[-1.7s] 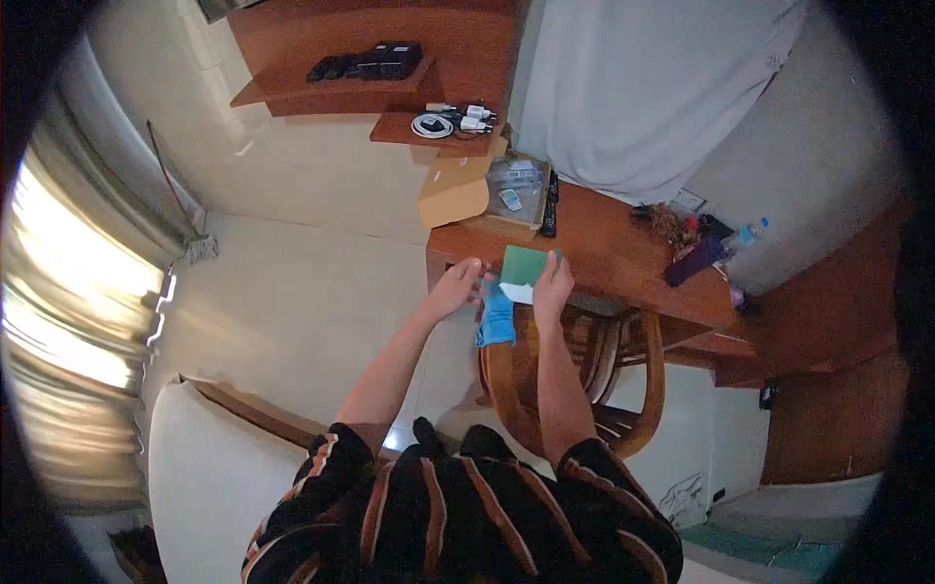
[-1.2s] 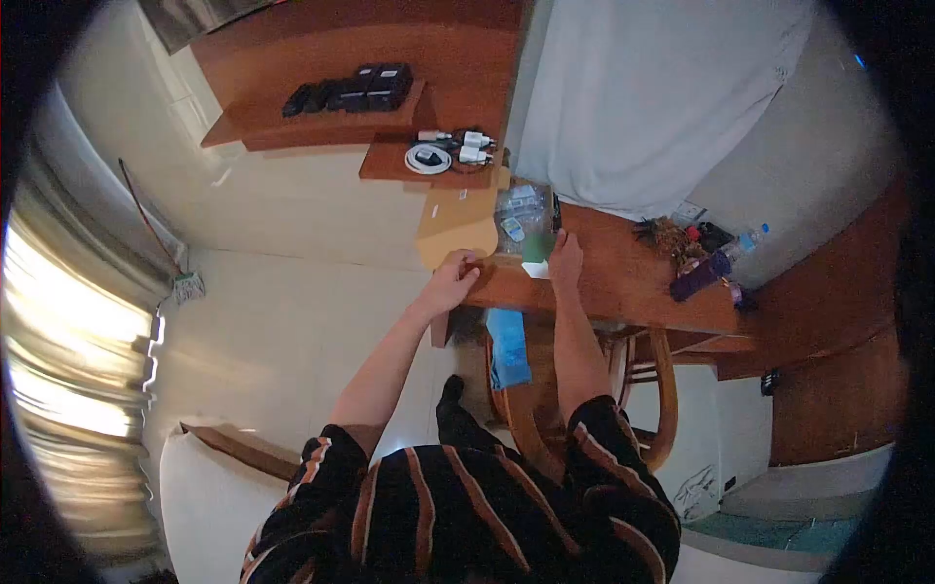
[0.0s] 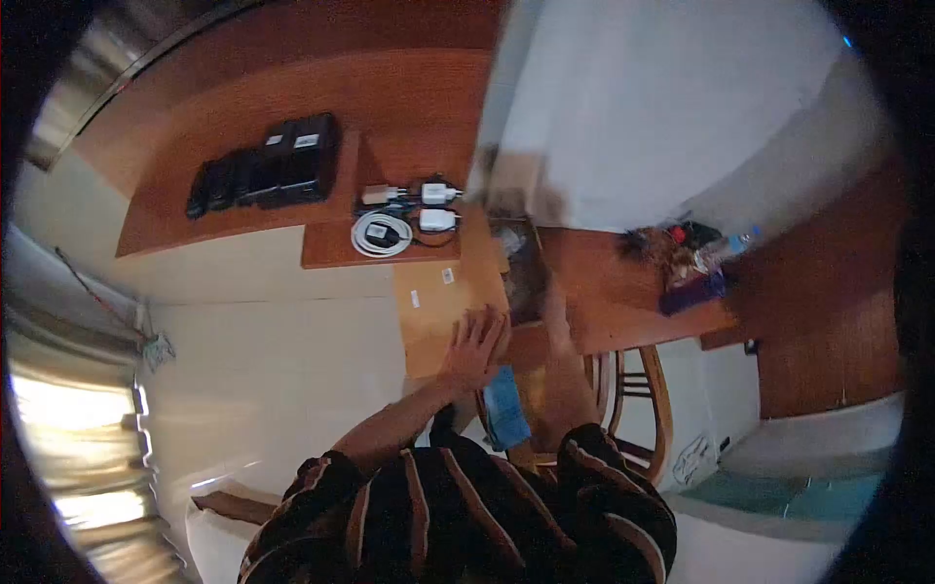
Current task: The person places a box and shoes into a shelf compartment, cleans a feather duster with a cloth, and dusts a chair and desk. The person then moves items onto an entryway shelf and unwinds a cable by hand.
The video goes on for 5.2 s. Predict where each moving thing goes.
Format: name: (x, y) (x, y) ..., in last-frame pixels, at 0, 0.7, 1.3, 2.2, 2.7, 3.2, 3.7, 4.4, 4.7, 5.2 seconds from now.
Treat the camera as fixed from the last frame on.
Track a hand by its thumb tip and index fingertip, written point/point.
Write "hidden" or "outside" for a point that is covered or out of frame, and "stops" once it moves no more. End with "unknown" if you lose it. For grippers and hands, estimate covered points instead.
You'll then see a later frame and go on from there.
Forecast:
open cardboard box: (489, 285) (512, 284) stops
brown feather duster: (666, 254) (666, 254) (666, 254) (666, 254) (666, 254) (666, 254) (666, 254) (670, 252) (668, 252) (723, 237)
left hand: (497, 360)/(502, 320) (512, 356)/(528, 321) (505, 406)/(505, 368) (616, 483)/(622, 460) (642, 484)/(643, 464) (675, 472)/(675, 445) (674, 433)/(671, 413) (686, 402)/(676, 392) (704, 400)/(696, 396) (738, 359)/(730, 352)
right hand: (539, 288)/(547, 268) (560, 298)/(561, 282) (585, 404)/(588, 393) (680, 463)/(681, 455) (687, 457)/(687, 452) (731, 412)/(729, 409) (723, 353)/(719, 349) (702, 282)/(703, 266) (701, 281)/(695, 272) (742, 284)/(737, 279)

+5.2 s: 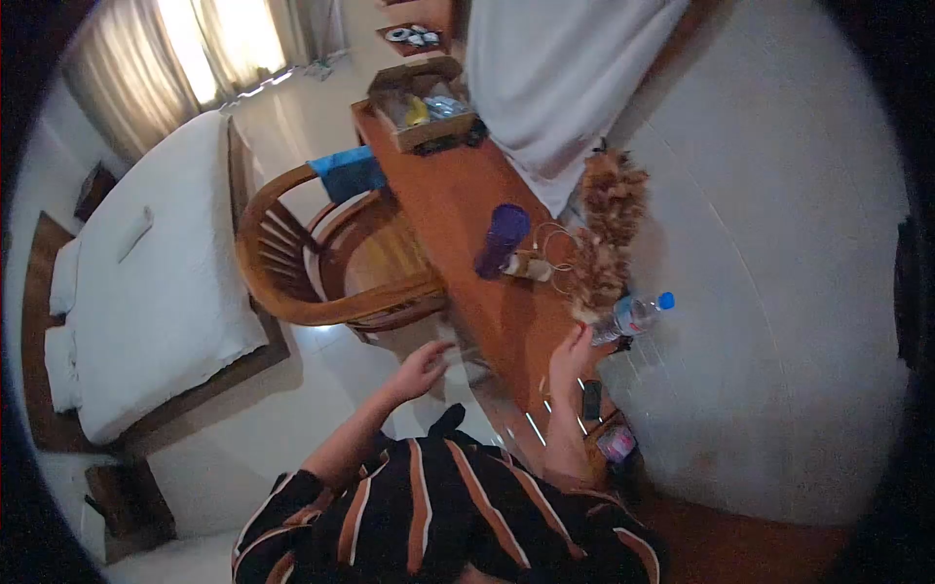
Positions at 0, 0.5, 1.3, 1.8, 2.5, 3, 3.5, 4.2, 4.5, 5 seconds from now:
brown feather duster: (605, 245) (330, 296) (410, 295) (401, 299) (252, 253) (268, 200) (291, 179) (293, 172) (287, 177) (291, 185)
blue cloth: (348, 172) (348, 172) (348, 172) (348, 172) (348, 172) (348, 172) (348, 172) (341, 166) (315, 163) (283, 210)
left hand: (447, 367)/(453, 345) (348, 328)/(350, 325) (268, 240)/(269, 238) (252, 272)/(254, 260) (232, 284)/(240, 268) (250, 222)/(253, 198) (291, 184)/(293, 167) (291, 181)/(294, 164) (280, 184)/(283, 172) (266, 190)/(276, 182)
right hand: (575, 327)/(579, 321) (378, 394)/(383, 384) (428, 370)/(435, 365) (382, 365)/(390, 361) (250, 305)/(257, 302) (271, 226)/(276, 228) (301, 203)/(305, 210) (338, 174)/(340, 181) (322, 166)/(322, 170) (293, 190)/(295, 189)

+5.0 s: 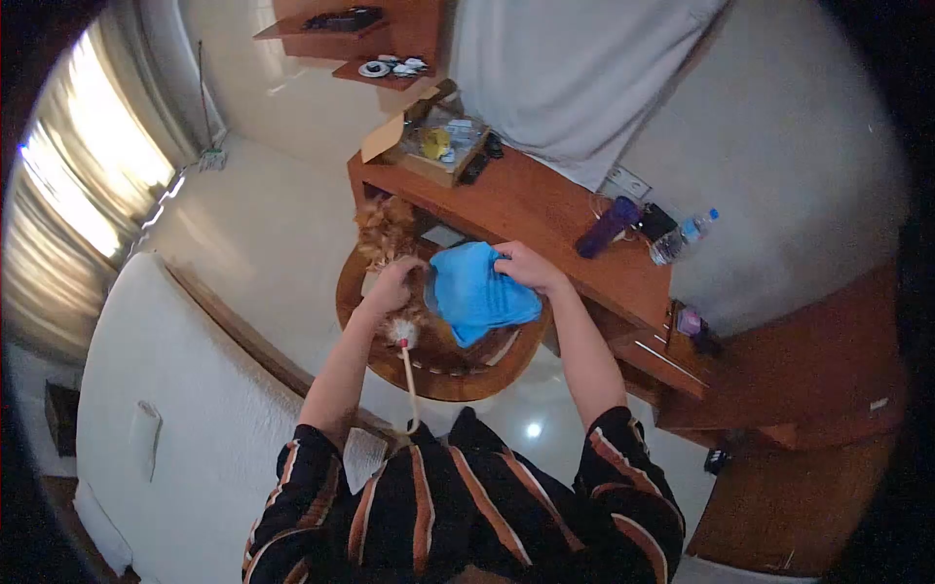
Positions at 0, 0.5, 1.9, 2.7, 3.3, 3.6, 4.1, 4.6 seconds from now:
brown feather duster: (392, 270) (466, 271) (421, 227) (384, 279) (404, 305) (394, 282) (410, 281) (396, 263)
blue cloth: (479, 292) (579, 303) (526, 252) (516, 289) (530, 256) (524, 257) (529, 308) (457, 310)
left hand: (411, 285)/(423, 270) (490, 315)/(486, 278) (429, 240)/(445, 211) (405, 271)/(408, 256) (416, 251)/(416, 240) (416, 249)/(406, 242) (434, 248)/(424, 245) (435, 235)/(419, 232)
right hand: (496, 264)/(486, 264) (607, 276)/(589, 273) (595, 219)/(597, 215) (594, 238)/(589, 223) (605, 231)/(600, 210) (602, 230)/(605, 217) (602, 274)/(581, 242) (457, 304)/(444, 285)

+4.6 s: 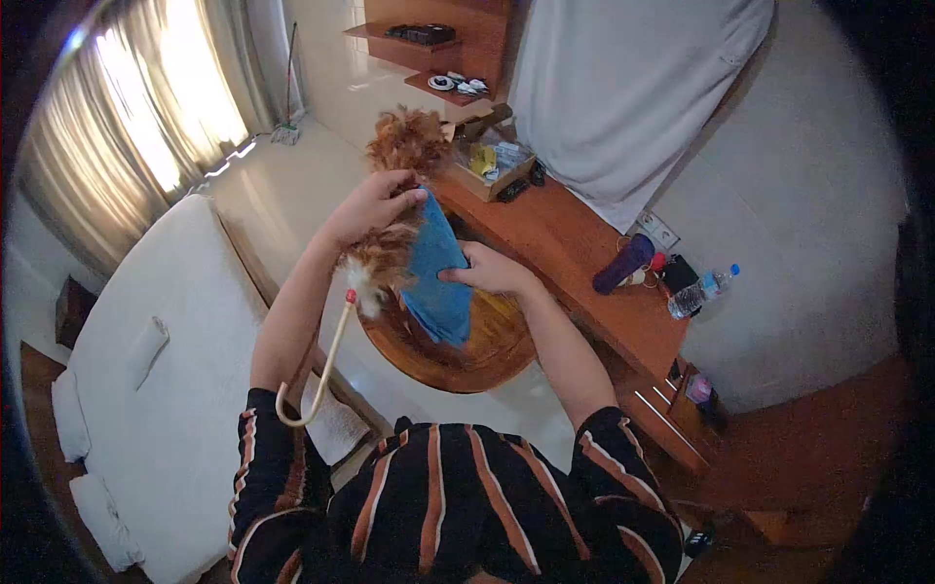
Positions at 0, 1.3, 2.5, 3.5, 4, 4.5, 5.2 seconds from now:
brown feather duster: (392, 212) (439, 333) (441, 292) (531, 360) (552, 397) (517, 429) (481, 400)
blue cloth: (437, 272) (505, 306) (503, 286) (588, 393) (610, 433) (583, 435) (532, 431)
left hand: (425, 194)/(417, 195) (463, 298)/(462, 301) (458, 283)/(454, 281) (559, 382)/(563, 363) (574, 421)/(579, 407) (568, 429)/(565, 423) (509, 411)/(513, 396)
right hand: (440, 269)/(436, 255) (530, 254)/(530, 254) (558, 280)/(556, 283) (605, 367)/(598, 361) (632, 402)/(629, 388) (596, 391)/(600, 372) (529, 412)/(533, 393)

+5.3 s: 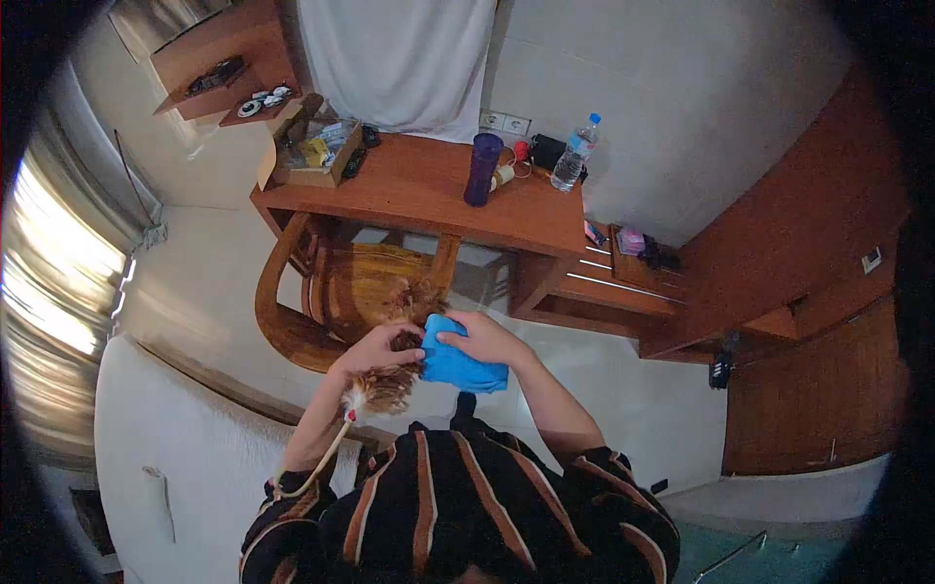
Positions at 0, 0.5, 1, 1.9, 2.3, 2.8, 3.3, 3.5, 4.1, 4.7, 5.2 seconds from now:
brown feather duster: (392, 358) (402, 356) (420, 323) (544, 354) (600, 365) (664, 375) (737, 385) (752, 392) (771, 364) (750, 364) (761, 367)
blue cloth: (462, 358) (451, 345) (467, 314) (605, 336) (656, 351) (721, 370) (776, 393) (783, 400) (793, 356) (776, 303) (755, 293)
left hand: (422, 355)/(421, 339) (427, 330)/(430, 326) (438, 310)/(439, 304) (572, 345)/(561, 336) (629, 355)/(619, 340) (692, 379)/(690, 359) (756, 388)/(750, 382) (767, 397)/(760, 390) (783, 356)/(775, 360) (752, 353)/(750, 356) (761, 356)/(758, 359)
right hand: (441, 337)/(441, 325) (444, 331)/(448, 317) (502, 312)/(511, 288) (618, 345)/(616, 331) (659, 367)/(665, 345) (714, 392)/(724, 381) (765, 413)/(771, 406) (775, 413)/(772, 408) (790, 360)/(785, 359) (776, 303)/(772, 301) (755, 291)/(750, 291)

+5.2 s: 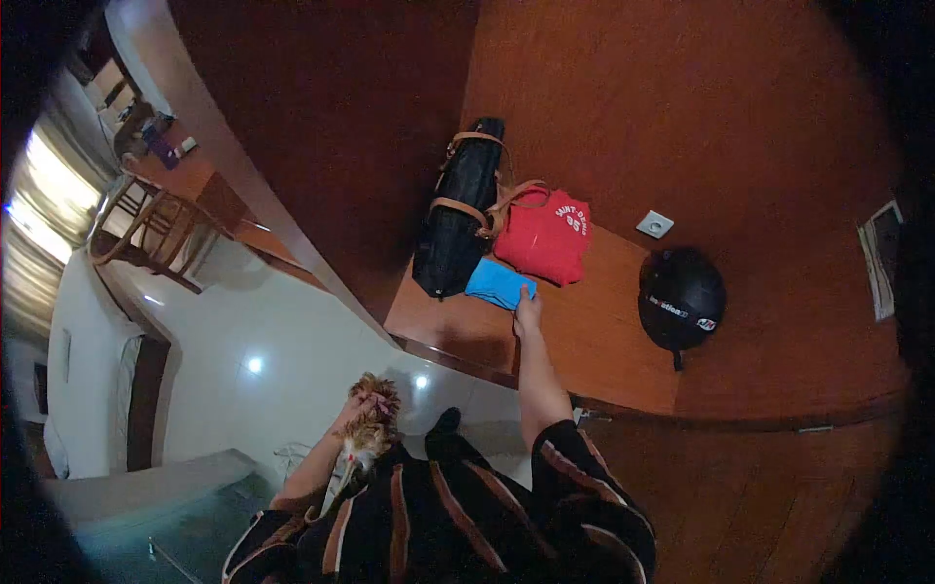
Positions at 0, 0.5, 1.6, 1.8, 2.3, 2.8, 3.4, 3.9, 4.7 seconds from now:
brown feather duster: (371, 418) (370, 419) (141, 393) (132, 382) (150, 260) (130, 205) (67, 272) (101, 199) (93, 230)
blue cloth: (500, 285) (500, 286) (447, 302) (447, 302) hidden hidden hidden hidden hidden
left hand: (376, 397)/(384, 400) (377, 395)/(385, 400) (143, 380)/(145, 377) (125, 377)/(126, 374) (173, 408)/(179, 412) (161, 402)/(168, 406) (87, 299)/(91, 296) (87, 263)/(87, 255) (84, 239)/(88, 238)
right hand: (524, 284)/(523, 283) (485, 296)/(495, 271) (192, 428)/(193, 428) (190, 404)/(191, 406) (174, 280)/(176, 281) (143, 230)/(145, 220) (82, 272)/(81, 270) (110, 220)/(110, 210) (94, 242)/(94, 235)

